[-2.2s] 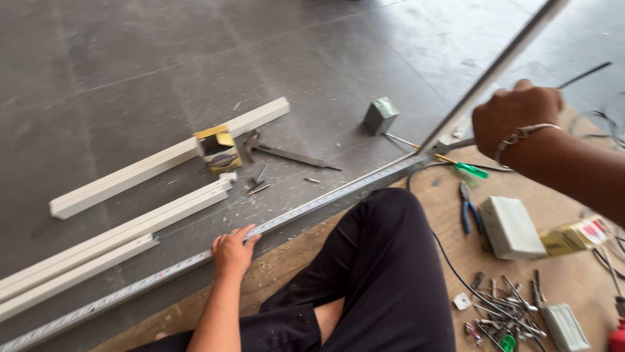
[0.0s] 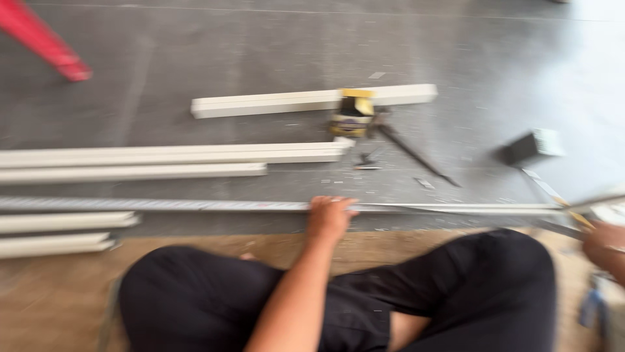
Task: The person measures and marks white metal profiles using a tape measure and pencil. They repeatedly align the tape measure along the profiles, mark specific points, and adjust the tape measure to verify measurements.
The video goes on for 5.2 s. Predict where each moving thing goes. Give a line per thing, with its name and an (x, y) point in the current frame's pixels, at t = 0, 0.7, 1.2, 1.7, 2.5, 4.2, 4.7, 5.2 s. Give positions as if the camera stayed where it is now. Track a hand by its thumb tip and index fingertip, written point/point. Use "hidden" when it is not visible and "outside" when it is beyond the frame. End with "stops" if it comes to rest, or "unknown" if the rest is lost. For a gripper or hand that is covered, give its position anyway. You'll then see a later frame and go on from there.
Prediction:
red and white tape measure: (376, 208) (446, 188) (419, 186) (412, 194) (385, 201) hidden (429, 191) hidden
white metal frame with angled corner: (312, 208) (373, 188) (370, 186) (356, 196) (338, 200) (256, 211) (330, 210) (326, 202)
left hand: (357, 210)/(355, 198) (406, 190)/(414, 183) (416, 186)/(417, 179) (399, 194)/(396, 187) (295, 192)/(291, 193) (306, 200)/(304, 199) (313, 202)/(305, 191) (314, 211)/(311, 195)
right hand: (578, 242)/(575, 242) (470, 184)/(469, 183) (422, 182)/(420, 178) (418, 191)/(416, 190) (394, 202)/(392, 200) unknown

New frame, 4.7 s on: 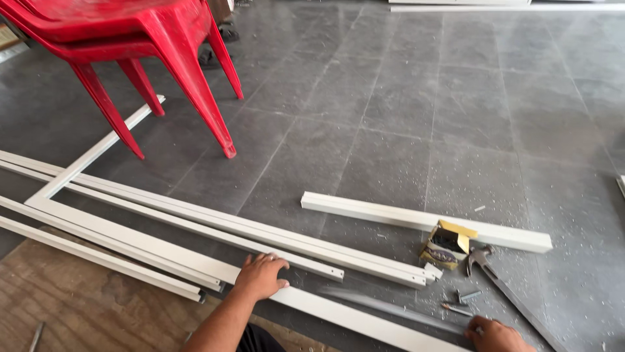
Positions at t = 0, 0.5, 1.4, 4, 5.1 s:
red and white tape measure: (459, 330) hidden hidden (519, 319) (409, 267)
white metal frame with angled corner: (308, 304) (309, 293) (304, 275) (377, 296) (311, 247)
left hand: (289, 286)/(286, 269) (289, 297)/(296, 278) (288, 279)/(292, 260) (438, 309)/(438, 304) (407, 270)/(399, 251)
right hand: (462, 329)/(471, 325) (428, 315)/(442, 291) (413, 298)/(422, 280) unknown

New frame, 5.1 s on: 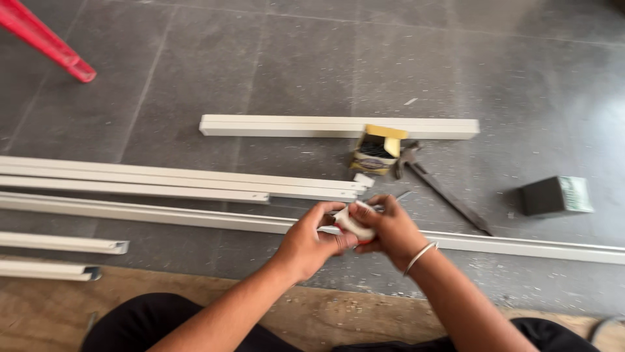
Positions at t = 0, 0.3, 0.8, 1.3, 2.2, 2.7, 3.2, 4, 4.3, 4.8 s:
red and white tape measure: (355, 223) (278, 214) (289, 205) (322, 225) (345, 216) (282, 216) (330, 233) (346, 226) (347, 228) (339, 226)
left hand: (354, 238)/(342, 208) (260, 207)/(263, 205) (132, 175)/(149, 179) (126, 187)/(142, 194) (89, 190)/(99, 187) (77, 198)/(91, 198) (80, 203)/(85, 199) (86, 194)/(92, 203) (224, 209)/(227, 192) (338, 235)/(332, 218)
right hand: (359, 203)/(364, 203) (252, 239)/(271, 197) (300, 220)/(292, 201) (304, 218)/(310, 219) (355, 218)/(359, 215) (278, 215)/(286, 215) (325, 229)/(329, 229) (347, 225)/(356, 224) (340, 225)/(345, 225) (340, 220)/(340, 220)

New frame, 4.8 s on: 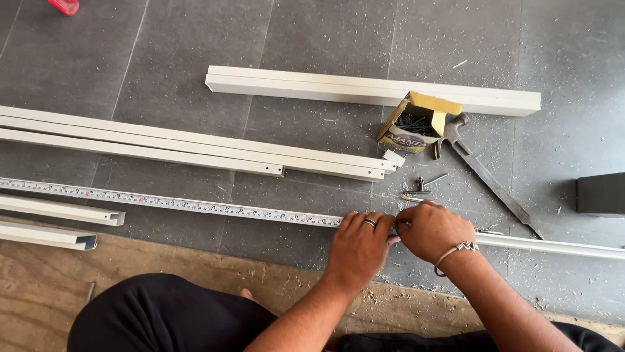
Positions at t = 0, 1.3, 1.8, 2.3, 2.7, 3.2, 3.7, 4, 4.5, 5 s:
red and white tape measure: (395, 229) (426, 236) (453, 241) (502, 259) (508, 263) (509, 262) (506, 268) (506, 266) (497, 261) (492, 259)
short silver pencil: (413, 198) (421, 202) (390, 208) (417, 237) (421, 233) (423, 233) (418, 230) (418, 230) (409, 230) (404, 229)
left hand: (396, 240)/(390, 220) (396, 238)/(393, 226) (395, 242)/(395, 233) (392, 247)/(392, 238) (387, 247)/(385, 235) (266, 227)/(273, 220) (201, 205)/(202, 207) (200, 205)/(204, 206) (193, 208)/(196, 207) (189, 206)/(185, 207)
right hand: (399, 223)/(396, 221) (427, 209)/(433, 202) (408, 195)/(397, 189) (415, 243)/(416, 229) (415, 254)/(412, 237) (420, 255)/(416, 237) (415, 254)/(412, 235) (415, 253)/(413, 234) (407, 252)/(404, 233) (403, 250)/(400, 232)

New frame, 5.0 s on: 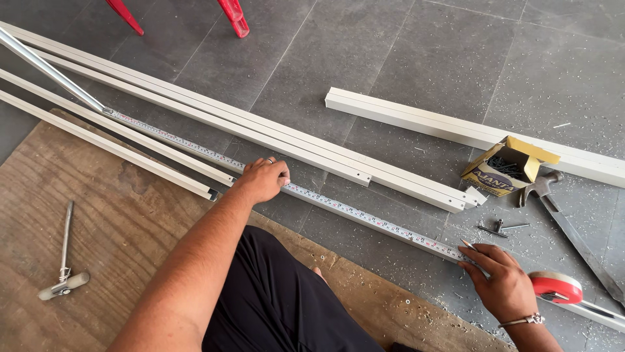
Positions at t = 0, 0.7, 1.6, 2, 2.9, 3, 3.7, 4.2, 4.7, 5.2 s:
red and white tape measure: (555, 288) (559, 288) (552, 273) (542, 270) (516, 257) (513, 255) (510, 258) (502, 251) (495, 247) (494, 247)
short silver pencil: (468, 244) (469, 245) (489, 222) (483, 226) (453, 229) (445, 223) (444, 231) (438, 218) (432, 216) (429, 216)
left hand: (288, 179)/(284, 180) (313, 191)/(313, 180) (402, 231)/(399, 219) (402, 230)/(396, 218) (401, 226)/(399, 212) (402, 226)/(399, 214) (398, 227)/(395, 215) (395, 225)/(392, 211) stops
right hand: (462, 265)/(463, 247) (462, 265)/(462, 250) (457, 246)/(470, 221) (471, 223)/(466, 216) (438, 227)/(438, 216) (432, 234)/(435, 219) (428, 238)/(434, 217) (432, 221)/(429, 214) (424, 219)/(422, 213) (422, 219)/(420, 213)

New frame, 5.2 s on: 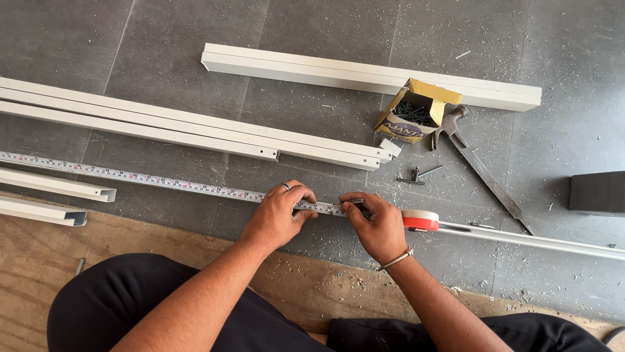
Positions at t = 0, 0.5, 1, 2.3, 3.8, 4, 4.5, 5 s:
red and white tape measure: (420, 221) (419, 222) (418, 222) (417, 221) (415, 221) (415, 221) (419, 219) (432, 211)
right hand: (345, 206)/(343, 198) (345, 207)/(343, 199) (344, 207)/(341, 198) (342, 207)/(340, 198) (341, 209)/(339, 200) (340, 207)/(337, 197) (354, 218)/(351, 202) (372, 227)/(382, 209)

